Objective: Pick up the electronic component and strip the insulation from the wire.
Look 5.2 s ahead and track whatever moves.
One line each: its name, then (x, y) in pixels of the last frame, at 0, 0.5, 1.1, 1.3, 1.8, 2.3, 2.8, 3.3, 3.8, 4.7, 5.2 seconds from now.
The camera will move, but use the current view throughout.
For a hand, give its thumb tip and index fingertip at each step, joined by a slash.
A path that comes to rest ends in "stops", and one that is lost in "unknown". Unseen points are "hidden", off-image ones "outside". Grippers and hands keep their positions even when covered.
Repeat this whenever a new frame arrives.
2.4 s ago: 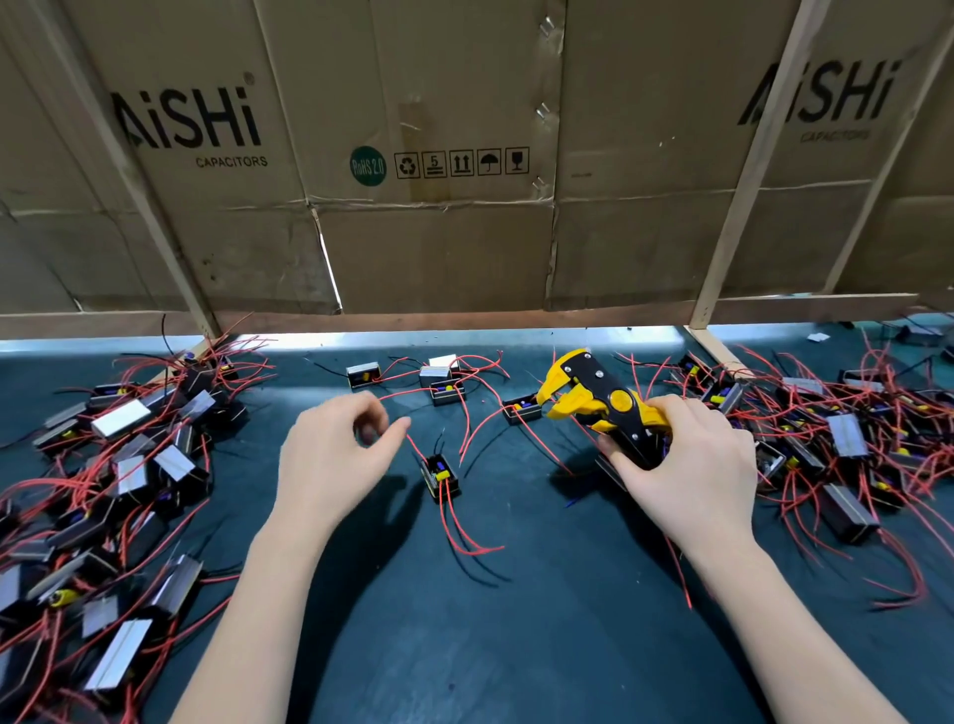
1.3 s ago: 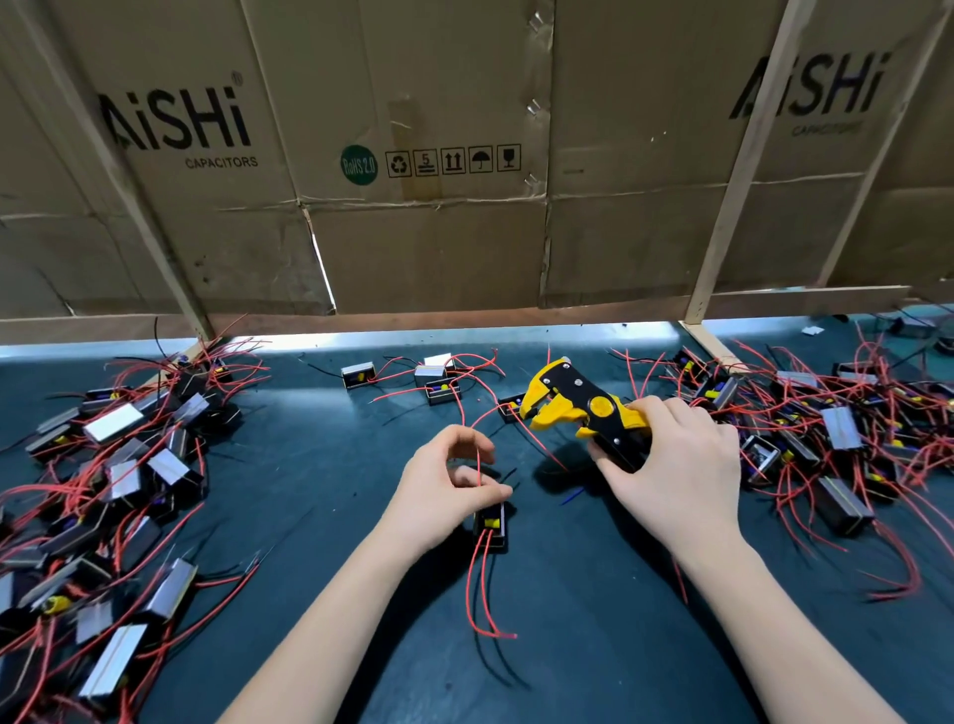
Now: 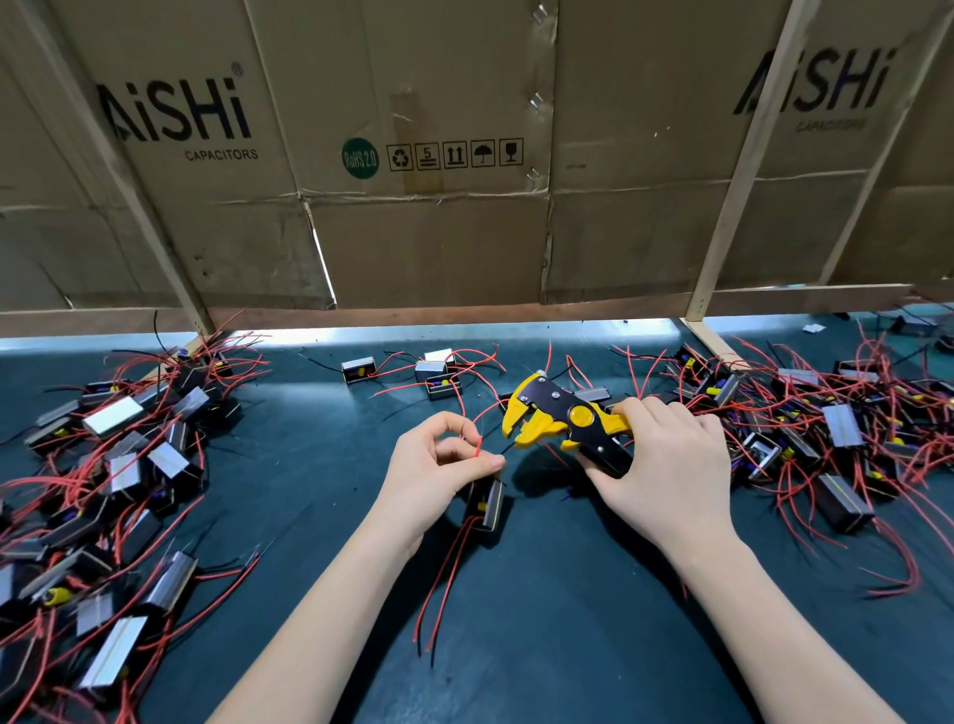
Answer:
yellow and black wire stripper: (569, 419) (565, 421) (590, 408) (589, 408) (563, 428) (564, 424) (641, 375) (615, 388) (611, 387) (677, 385) (654, 377)
black component with red wires: (484, 503) (481, 504) (480, 516) (481, 513) (483, 510) (478, 508) (605, 501) (605, 501) (605, 501) hidden hidden
left hand: (500, 462)/(475, 447) (498, 465)/(476, 451) (495, 476)/(497, 471) (502, 466)/(504, 468) (498, 460)/(496, 470) (496, 458)/(495, 468) (481, 439)/(465, 366) (158, 460)/(103, 478) (247, 440)/(188, 421) (258, 445)/(205, 443) (322, 402)/(288, 382)
right hand: (584, 454)/(625, 432) (574, 451)/(620, 443) (594, 441)/(643, 425) (598, 444)/(644, 425) (574, 460)/(616, 444) (573, 458)/(619, 445) (629, 412)/(676, 398) (611, 428)/(656, 408) (588, 430)/(617, 413) (631, 386)/(627, 422) (625, 394)/(608, 429)

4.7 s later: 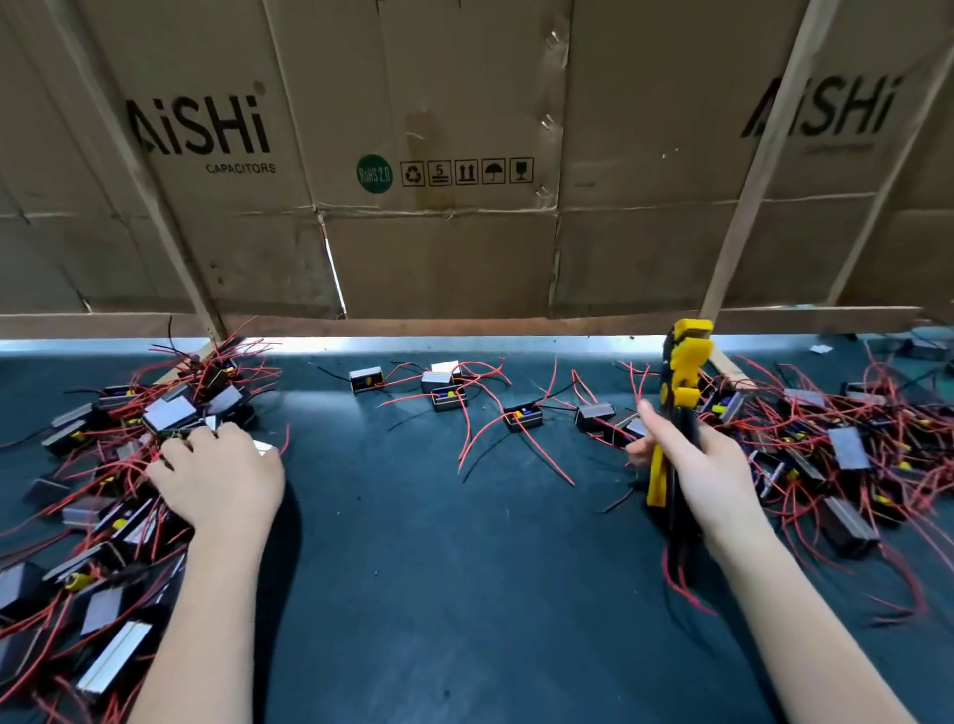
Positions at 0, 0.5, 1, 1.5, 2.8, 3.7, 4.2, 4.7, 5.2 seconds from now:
yellow and black wire stripper: (681, 403) (658, 396) (658, 397) (677, 394) (621, 404) (589, 427) (567, 436) (566, 444) (575, 435)
black component with red and blue wires: hidden (264, 394) (498, 529) (531, 535) (519, 575) (475, 547) (466, 551) (459, 556) (456, 552)
left hand: (265, 451)/(214, 448) (330, 411)/(297, 390) (509, 530)/(513, 504) (499, 499)/(513, 506) (561, 565)/(544, 561) (512, 459)/(533, 479) (507, 460)/(525, 490) (508, 469)/(526, 498) (514, 477)/(513, 502)
right hand: (636, 403)/(631, 439) (629, 412)/(611, 446) (627, 416)/(612, 444) (638, 403)/(624, 434) (590, 435)/(616, 451) (587, 462)/(629, 444) (576, 475)/(618, 453) (576, 484)/(617, 470) (586, 474)/(627, 449)

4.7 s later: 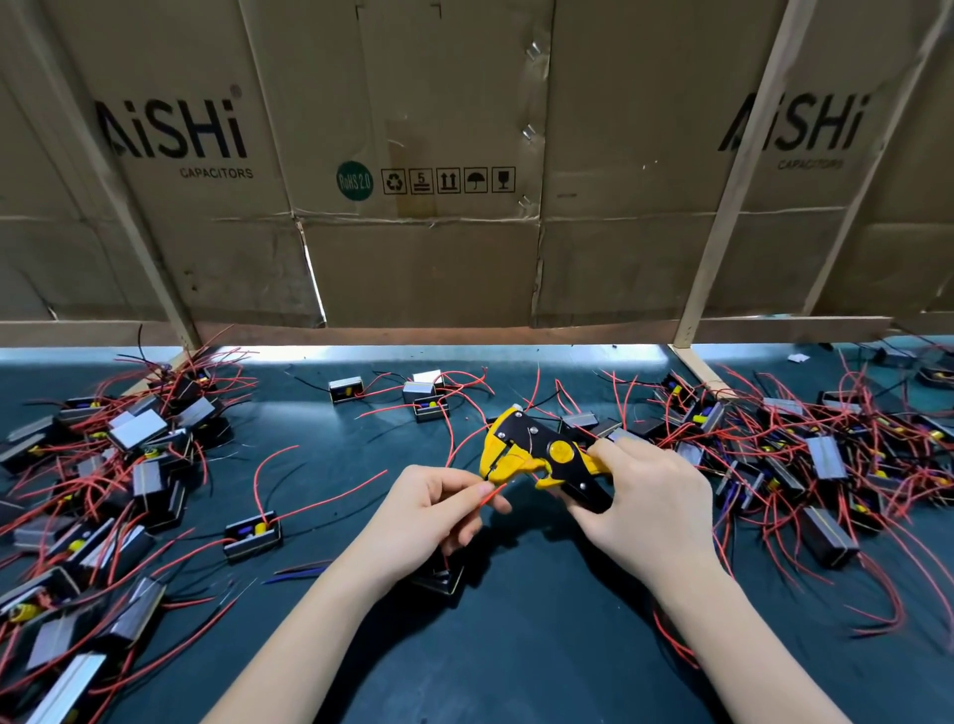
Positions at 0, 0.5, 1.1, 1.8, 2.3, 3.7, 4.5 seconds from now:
yellow and black wire stripper: (549, 455) (558, 445) (545, 461) (548, 460) (559, 450) (594, 436) (595, 425)
black component with red and blue wires: (438, 573) (435, 569) (439, 552) (434, 543) (434, 547) hidden hidden
black component with red wires: (252, 536) (252, 536) (252, 536) (252, 536) (252, 536) (252, 536) (325, 505)
left hand: (490, 482)/(508, 511) (495, 491)/(494, 517) (470, 468)/(473, 481) (472, 475)/(474, 486) (488, 487)/(477, 490) (431, 486)/(427, 462) (332, 454)/(345, 465)
right hand: (559, 496)/(600, 482) (568, 486)/(610, 460) (559, 508)/(594, 477) (552, 524)/(590, 500) (560, 493)/(602, 469) (576, 474)/(595, 465) (561, 465)/(553, 472)

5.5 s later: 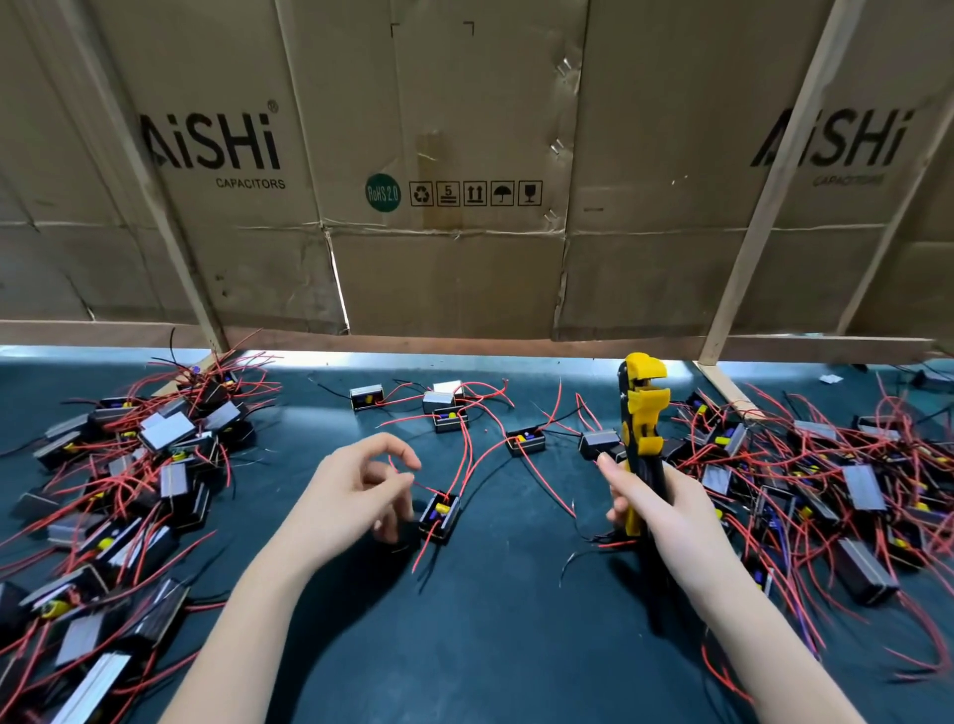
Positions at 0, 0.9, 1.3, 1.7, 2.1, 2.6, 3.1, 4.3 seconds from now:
yellow and black wire stripper: (642, 433) (617, 434) (586, 462) (578, 467) (573, 470) (570, 473) (592, 463) (566, 477)
black component with red wires: (438, 517) (438, 518) (448, 521) (467, 529) (471, 529) (472, 536) stops
left hand: (401, 479)/(414, 468) (464, 513)/(472, 516) (470, 503)/(471, 511) (494, 504)/(489, 518) (491, 501)/(489, 516) (493, 505)/(489, 519) (475, 508)/(490, 506) (491, 510)/(483, 522)
right hand: (597, 464)/(619, 495) (581, 469)/(611, 509) (580, 493)/(631, 492) (584, 509)/(647, 489) (582, 513)/(642, 488) (573, 500)/(632, 507) (593, 504)/(655, 486) (577, 521)/(635, 499)

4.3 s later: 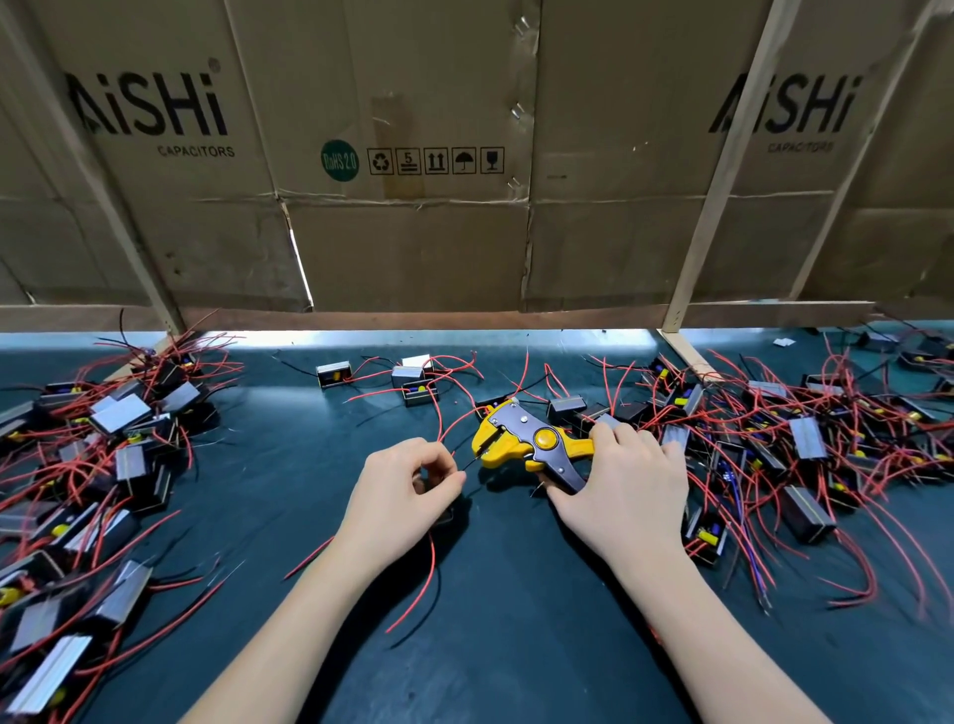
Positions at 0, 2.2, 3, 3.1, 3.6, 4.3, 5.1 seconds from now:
yellow and black wire stripper: (534, 442) (672, 359) (710, 365) (658, 377) (612, 395) (593, 397) (545, 423)
black component with red wires: (438, 505) (622, 472) (622, 472) hidden hidden hidden hidden
black component with long red wires: hidden (179, 413) (440, 495) (443, 498) (437, 499) (452, 495) hidden
left hand: (461, 477)/(452, 488) (199, 415)/(187, 378) (466, 490)/(464, 478) (451, 460)/(453, 458) (447, 512)/(468, 494) (460, 451)/(463, 463) (449, 455)/(450, 479)
right hand: (545, 484)/(600, 459) (621, 393)/(666, 382) (640, 385)/(625, 395) (615, 404)/(590, 425) (566, 419)/(589, 440) (558, 428)/(558, 439) (553, 455)/(611, 440)

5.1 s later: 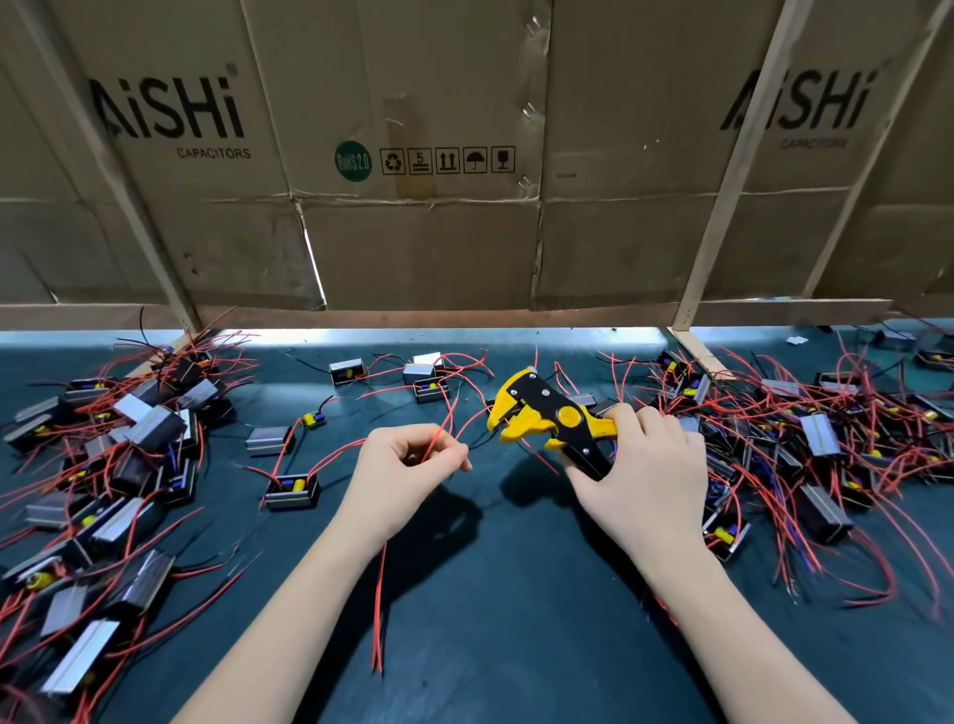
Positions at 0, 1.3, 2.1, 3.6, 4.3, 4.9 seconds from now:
yellow and black wire stripper: (555, 419) (571, 419) (550, 435) (598, 394) (577, 410) (557, 429)
black component with long red wires: hidden (435, 524) (433, 528) (625, 512) hidden hidden
black and silver component with red wires: (291, 491) (291, 491) (291, 491) (410, 485) (441, 495) (494, 543)
left hand: (461, 450)/(462, 474) (484, 446)/(481, 502) (488, 456)/(468, 512) (463, 503)/(462, 499) (449, 460)/(455, 468) (503, 484)/(511, 504)
right hand: (563, 451)/(621, 437) (569, 453)/(626, 438) (548, 467)/(604, 472) (592, 422)/(635, 410) (581, 441)/(626, 426) (570, 463)/(611, 436)

